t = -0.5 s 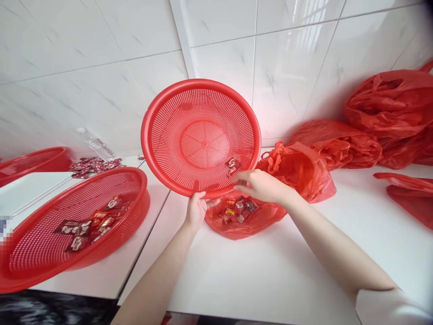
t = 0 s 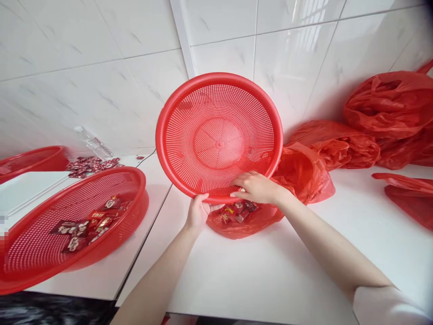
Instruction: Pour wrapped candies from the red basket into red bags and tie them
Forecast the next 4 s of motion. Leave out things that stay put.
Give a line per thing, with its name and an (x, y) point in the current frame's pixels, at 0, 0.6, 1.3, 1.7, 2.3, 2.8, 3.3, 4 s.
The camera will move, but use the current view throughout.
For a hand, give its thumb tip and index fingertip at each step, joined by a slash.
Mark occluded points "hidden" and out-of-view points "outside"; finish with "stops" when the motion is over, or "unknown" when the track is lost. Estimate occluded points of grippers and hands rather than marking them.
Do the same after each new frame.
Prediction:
red plastic basket: (219, 138) (199, 140) (197, 131) (258, 106) (264, 99) (169, 136) (41, 265) (62, 242)
red plastic basket: (74, 227) (74, 227) (74, 227) (68, 230) (96, 212) (146, 181) (180, 160) (182, 160)
left hand: (210, 193)/(212, 185) (201, 189)/(204, 185) (196, 188)/(201, 183) (158, 190)/(147, 187) (173, 189)/(163, 189) unknown
right hand: (232, 194)/(233, 190) (229, 192)/(240, 197) (240, 166)/(236, 169) (273, 136)/(268, 145) (282, 129)/(276, 141) (255, 162)/(242, 173) (134, 231)/(129, 253) (172, 216)/(169, 217)

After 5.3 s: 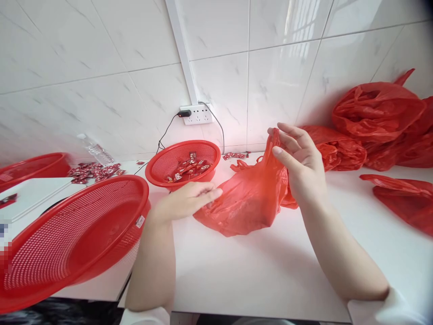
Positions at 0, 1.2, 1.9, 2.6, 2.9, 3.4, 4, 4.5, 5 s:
red plastic bag: (247, 197) (243, 222) (231, 215) (236, 212) (230, 219) (236, 212) (247, 196) (240, 211) (302, 192)
left hand: (221, 200)/(208, 207) (261, 217)/(262, 218) (224, 168)/(242, 169) (235, 188)/(238, 185) (242, 188)/(240, 185) (238, 192)/(242, 195) (212, 178)/(205, 196) (220, 194)/(222, 193) (221, 193)/(223, 189)
right hand: (277, 148)/(279, 125) (247, 209)/(230, 214) (264, 175)/(265, 176) (242, 200)/(228, 176) (242, 193)/(234, 190) (256, 156)/(258, 161) (297, 132)/(287, 144) (238, 205)/(240, 188) (322, 185)/(306, 183)

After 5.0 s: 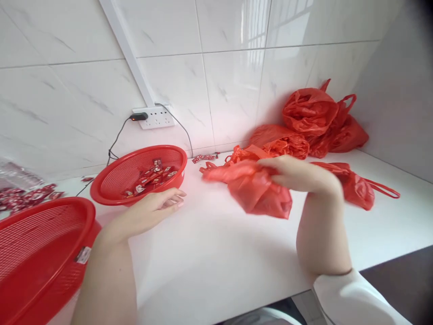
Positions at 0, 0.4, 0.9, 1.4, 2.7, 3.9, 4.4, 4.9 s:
red plastic bag: (258, 190) (348, 177) (329, 188) stops
red plastic bag: hidden hidden (259, 180) (240, 182) (192, 208) (207, 216) (205, 221) (205, 223)
left hand: (182, 204)/(187, 199) (189, 206)/(190, 200) (190, 207)/(191, 202) (195, 192)/(196, 185) (175, 193)/(165, 201) unknown
right hand: (274, 180)/(262, 180) (351, 165)/(360, 172) (254, 161)/(250, 162) (235, 154)/(230, 155) (214, 196)/(208, 203) (214, 205)/(212, 211) (219, 209)/(215, 208) unknown

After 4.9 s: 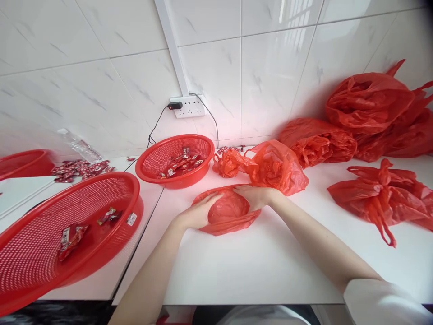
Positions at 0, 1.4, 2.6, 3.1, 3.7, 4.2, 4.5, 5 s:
red plastic basket: (175, 161) (175, 161) (175, 161) (176, 161) (184, 157) (202, 150) (195, 134) (211, 133)
crumpled bundle of red bags: (269, 167) (269, 167) (269, 167) (269, 167) (270, 166) (281, 163) stops

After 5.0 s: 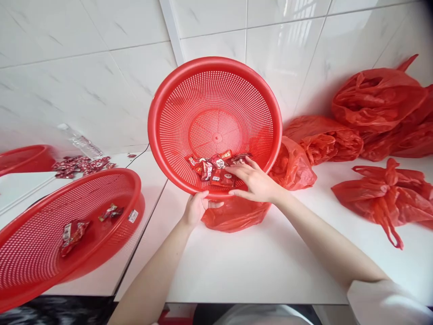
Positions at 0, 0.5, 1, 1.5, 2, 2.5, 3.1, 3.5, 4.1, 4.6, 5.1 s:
red plastic basket: (215, 129) (212, 132) (198, 132) (215, 132) (206, 140) (197, 139) (199, 138) (199, 139) (200, 138) (199, 138) (210, 139)
red candy with round white label: hidden (236, 171) (235, 189) (240, 195) (245, 202) (245, 202) (245, 202) (245, 202) hidden hidden hidden
red and gold snack packet: (222, 179) (222, 179) (222, 179) (222, 181) (228, 174) (232, 165) (241, 177) (244, 181) (240, 206) stops
left hand: (210, 191)/(215, 181) (208, 189)/(214, 179) (203, 186)/(208, 178) (210, 191)/(215, 180) (204, 187)/(210, 182) (199, 185)/(205, 181) (200, 185)/(205, 181) (200, 185)/(206, 180) (200, 185)/(206, 181) (200, 185)/(206, 180) (208, 190)/(213, 182)
right hand: (232, 193)/(225, 170) (234, 177)/(231, 176) (234, 194)/(232, 190) (230, 202)/(223, 176) (235, 172)/(233, 176) (241, 164)/(240, 168) (239, 169)/(239, 176) (237, 173)/(243, 178) (234, 173)/(231, 164) (235, 171)/(229, 165) (227, 189)/(222, 176)

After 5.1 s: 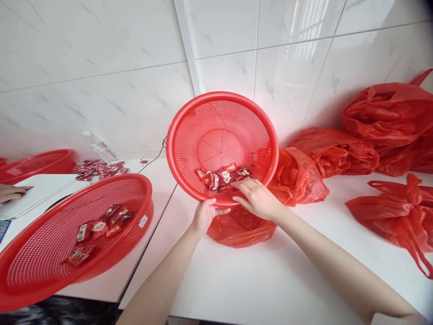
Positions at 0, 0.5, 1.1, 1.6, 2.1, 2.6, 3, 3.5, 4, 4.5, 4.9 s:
red plastic basket: (222, 149) (220, 152) (218, 146) (218, 153) (223, 151) (235, 154) (218, 149) (218, 150) (246, 157) (218, 145) (223, 147)
dark red and gold candy: (229, 188) (240, 190) (236, 221) (236, 221) (236, 221) (236, 221) (236, 221) hidden hidden hidden hidden
dark red and white candy: hidden hidden hidden hidden hidden (248, 189) (256, 182) (253, 214) stops
left hand: (218, 198)/(223, 191) (214, 196)/(220, 190) (214, 196)/(219, 191) (214, 195)/(220, 190) (217, 197)/(221, 191) (221, 200)/(225, 194) (214, 195)/(217, 190) (215, 196)/(217, 189) (229, 206)/(234, 201) (213, 196)/(217, 189) (217, 197)/(220, 190)
right hand: (236, 199)/(232, 185) (239, 196)/(234, 187) (243, 192)/(240, 180) (251, 187)/(239, 176) (247, 187)/(243, 177) (251, 189)/(245, 186) (253, 185)/(247, 183) (246, 194)/(239, 192) (254, 189)/(247, 187) (249, 185)/(250, 189) (247, 187)/(243, 187)

